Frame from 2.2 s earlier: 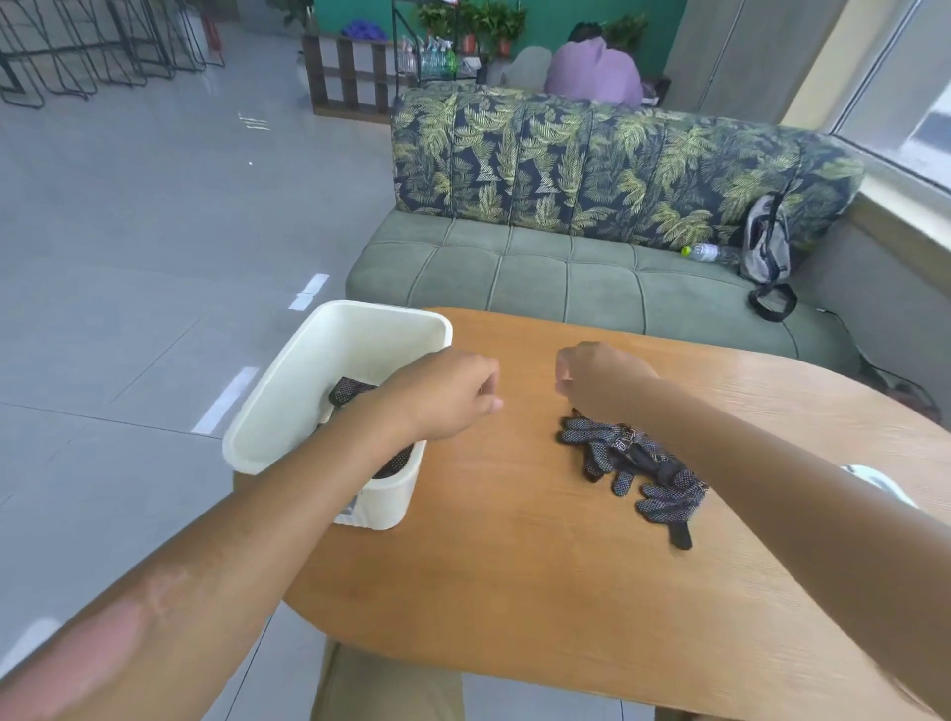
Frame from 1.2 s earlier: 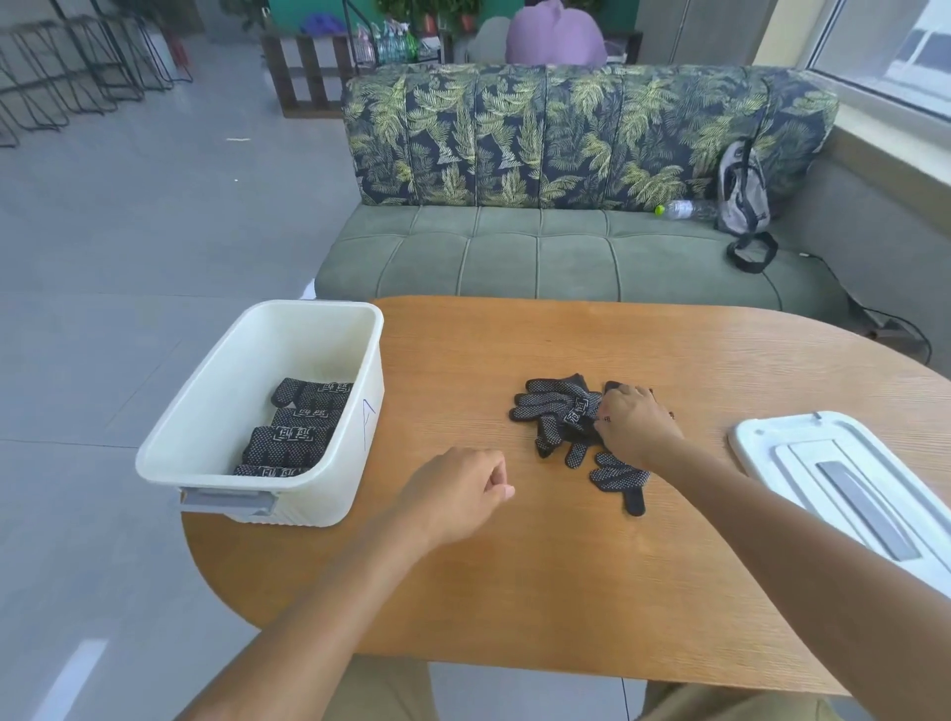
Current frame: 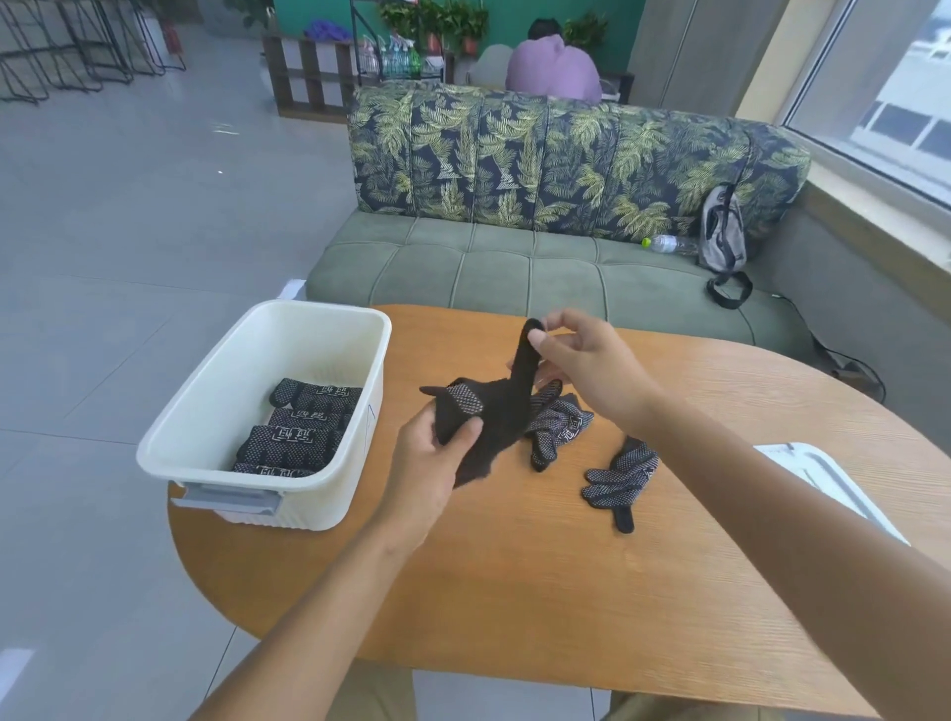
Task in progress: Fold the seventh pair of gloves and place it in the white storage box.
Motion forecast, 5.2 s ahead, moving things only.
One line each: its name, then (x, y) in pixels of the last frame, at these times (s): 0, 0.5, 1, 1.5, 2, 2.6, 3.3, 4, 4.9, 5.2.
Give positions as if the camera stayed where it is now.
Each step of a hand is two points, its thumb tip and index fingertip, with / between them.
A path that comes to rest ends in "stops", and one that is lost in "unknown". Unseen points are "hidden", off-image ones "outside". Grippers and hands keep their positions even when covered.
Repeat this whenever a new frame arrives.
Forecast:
black dotted work glove: (484, 412) (461, 492) stops
black dotted work glove: hidden hidden (537, 419) hidden hidden (557, 440) (564, 437) (517, 383) (457, 427) (449, 471)
black dotted work glove: (556, 421) (550, 423) (548, 402) (583, 447) (577, 439) (598, 432) (638, 429) stops
left hand: (478, 420)/(480, 400) (448, 518)/(420, 478) (472, 518)/(462, 506) (485, 543)/(485, 508) (489, 567)/(486, 504) (489, 565)/(486, 505) (489, 564)/(484, 509) (491, 561)/(486, 501) (487, 564)/(481, 507) (438, 516)/(431, 485)
right hand: (533, 330)/(533, 340) (587, 421)/(586, 402) (572, 391)/(588, 387) (598, 449)/(625, 424) (617, 485)/(579, 469) (625, 415)/(618, 410) (581, 469)/(589, 462) (524, 355)/(519, 347) (478, 414)/(481, 409) (472, 493)/(473, 483)

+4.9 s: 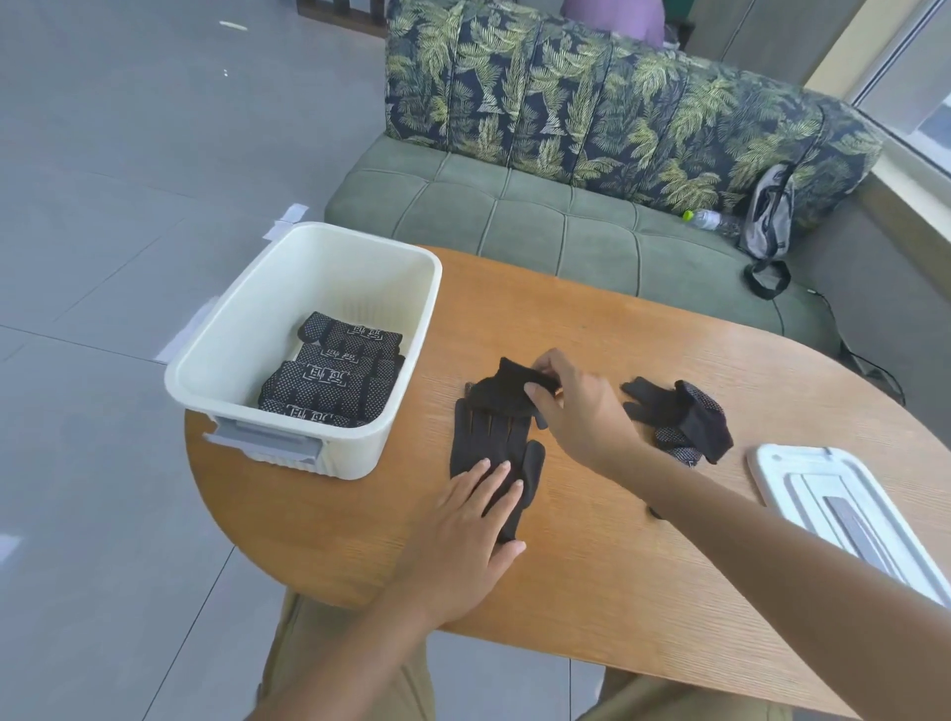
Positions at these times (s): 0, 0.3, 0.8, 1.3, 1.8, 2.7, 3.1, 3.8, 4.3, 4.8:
black dotted work glove: (493, 453) (493, 453) (493, 453) (493, 453) (481, 523) (489, 502) (491, 477) (490, 473) (493, 475) (491, 466)
black dotted work glove: (510, 391) (497, 437) (501, 449) stops
left hand: (523, 536)/(518, 476) (479, 482)/(474, 448) (467, 491)/(485, 474) (444, 509)/(468, 486) (435, 522)/(477, 495) (497, 535)/(483, 495) (481, 477)/(466, 460) (485, 479)/(476, 466) (476, 505)/(478, 479) (484, 479)/(471, 473)
right hand: (532, 380)/(535, 375) (516, 462)/(517, 452) (539, 523)/(522, 484) (528, 522)/(517, 507) (537, 536)/(508, 510) (530, 524)/(514, 505) (516, 486)/(520, 491) (517, 505)/(511, 475) (531, 507)/(520, 490) (519, 482)/(525, 472)

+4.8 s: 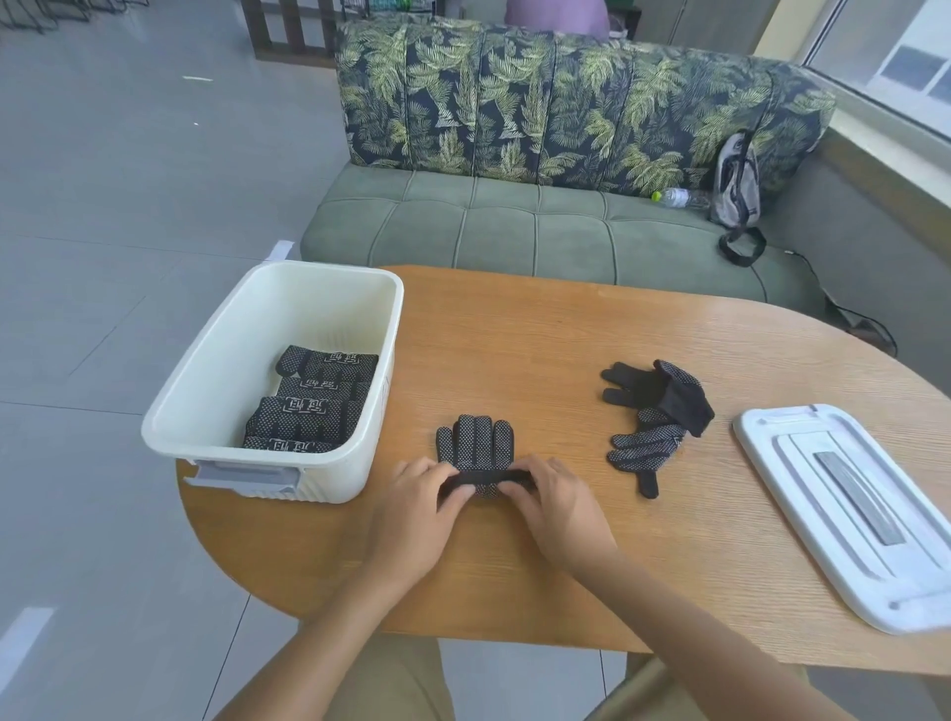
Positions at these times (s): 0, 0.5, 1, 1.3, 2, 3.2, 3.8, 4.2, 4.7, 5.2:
black dotted work glove: (480, 470) (482, 465) (477, 460) (482, 479) (479, 466) (498, 469) (515, 413) (446, 346) (336, 316) (328, 357)
black dotted work glove: (478, 456) (482, 456) (477, 453) (482, 474) (480, 463) (498, 466) (516, 409) (451, 343) (343, 313) (334, 358)
left hand: (471, 484)/(459, 479) (467, 469)/(448, 457) (473, 499)/(470, 464) (469, 518)/(471, 478) (470, 459)/(455, 461) (463, 453)/(466, 436) (475, 386)/(483, 377) (412, 316)/(420, 302) (302, 298)/(312, 283) (296, 342)/(308, 334)
right hand: (504, 482)/(511, 471) (502, 461)/(515, 446) (509, 489)/(502, 469) (514, 504)/(508, 486) (492, 457)/(498, 448) (485, 459)/(485, 436) (507, 396)/(506, 378) (446, 331)/(445, 312) (342, 297)/(345, 284) (344, 342)/(352, 342)

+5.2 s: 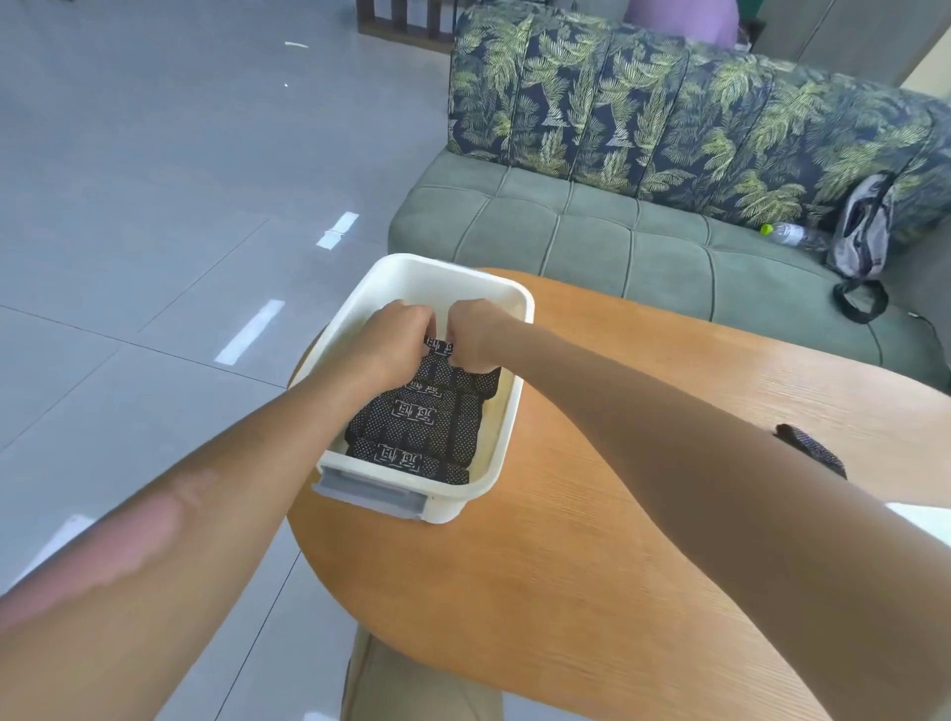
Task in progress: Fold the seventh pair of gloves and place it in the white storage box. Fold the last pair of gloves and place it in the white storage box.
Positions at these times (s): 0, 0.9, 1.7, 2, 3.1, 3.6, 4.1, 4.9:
black dotted work glove: (450, 367) (435, 389) stops
black dotted work glove: (810, 449) (810, 449) (810, 449) (810, 449) (804, 402) (639, 404) (611, 474) (611, 474)
black dotted work glove: (798, 542) (798, 542) (798, 542) (798, 542) (798, 542) (798, 542) (798, 542) (780, 501)
left hand: (414, 344)/(425, 337) (424, 358)/(409, 353) (635, 459)/(621, 441) (648, 540)/(637, 515) (647, 559)/(634, 535) (589, 433)/(590, 444) (629, 555)/(626, 506) (625, 564)/(619, 519)
right hand: (461, 351)/(467, 351) (452, 350)/(453, 341) (684, 452)/(683, 453) (766, 494)/(753, 497) (881, 335)/(854, 331) (717, 468)/(702, 451) (815, 502)/(777, 485) (817, 457)/(810, 450)

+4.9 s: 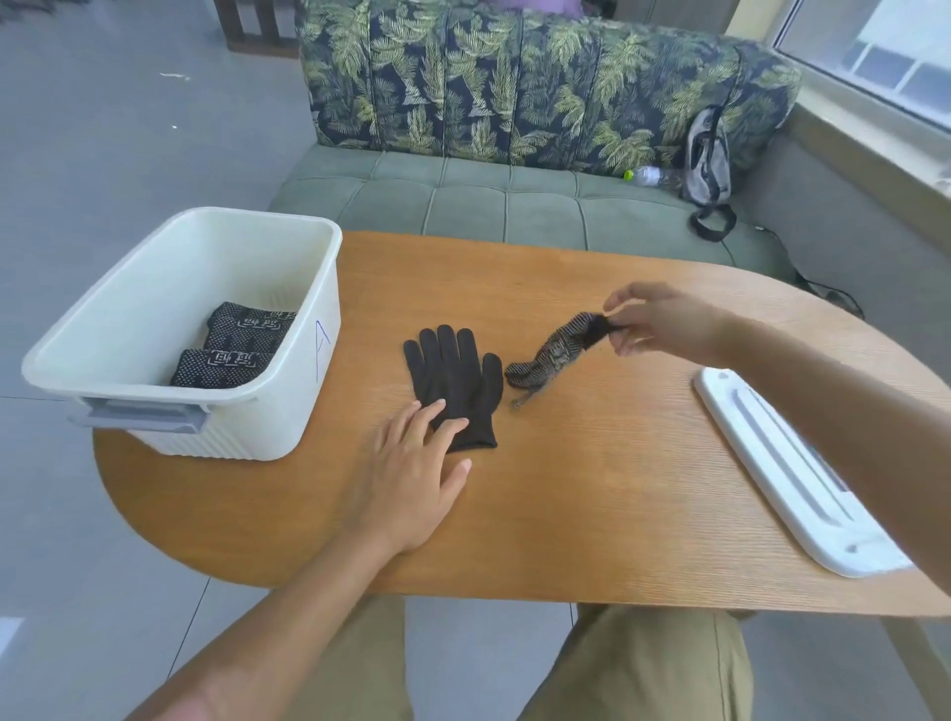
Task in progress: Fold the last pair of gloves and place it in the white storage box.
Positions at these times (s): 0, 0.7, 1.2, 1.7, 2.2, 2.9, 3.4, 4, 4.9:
black dotted work glove: (456, 384) (456, 384) (456, 384) (456, 384) (456, 384) (456, 384) (462, 408) (468, 437) (457, 433)
black dotted work glove: (560, 352) (538, 408) (504, 364) (428, 282) (366, 335) (393, 389) (404, 396) (406, 405) (409, 438)
left hand: (463, 456)/(460, 421) (463, 459)/(455, 429) (464, 454)/(466, 424) (463, 456)/(467, 427) (465, 455)/(467, 425) (459, 459)/(437, 407) (457, 458)/(437, 392) (447, 447)/(447, 435) (441, 438)/(432, 429)
right hand: (613, 322)/(607, 317) (628, 450)/(605, 414) (588, 277)/(567, 278) (490, 216)/(482, 216) (448, 288)/(441, 290) (483, 415)/(477, 413) (479, 431)/(477, 439) (485, 456)/(473, 428) (470, 442)/(480, 430)

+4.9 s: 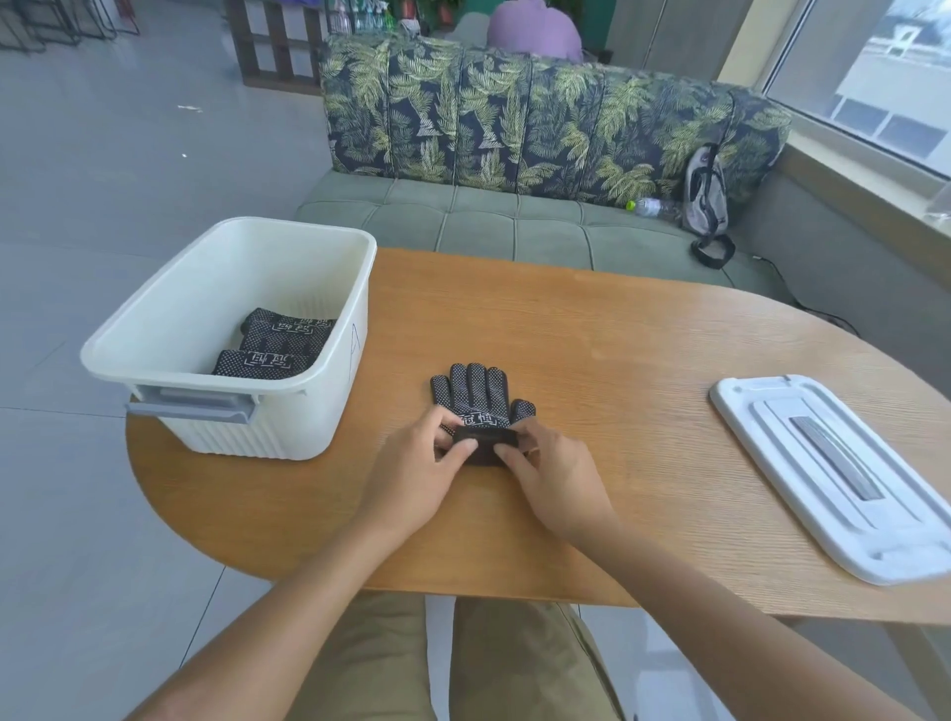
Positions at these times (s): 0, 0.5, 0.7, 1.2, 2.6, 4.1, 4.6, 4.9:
black dotted work glove: (483, 439) (477, 438) (483, 437) (480, 430) (474, 422) (487, 432) (480, 409) (459, 323)
black dotted work glove: (481, 413) (474, 413) (477, 412) (477, 411) (473, 415) (487, 428) (479, 405) (456, 318)
left hand: (473, 439)/(464, 431) (465, 438)/(456, 421) (463, 437)/(473, 431) (470, 461)/(469, 415) (467, 459)/(461, 425) (459, 411)/(451, 398) (438, 393)/(445, 386) (419, 296)/(426, 296)
right hand: (500, 444)/(509, 434) (498, 440)/(505, 416) (513, 448)/(504, 426) (514, 449)/(505, 435) (504, 447)/(503, 433) (476, 419)/(483, 404) (478, 392)/(482, 384) (455, 305)/(459, 294)

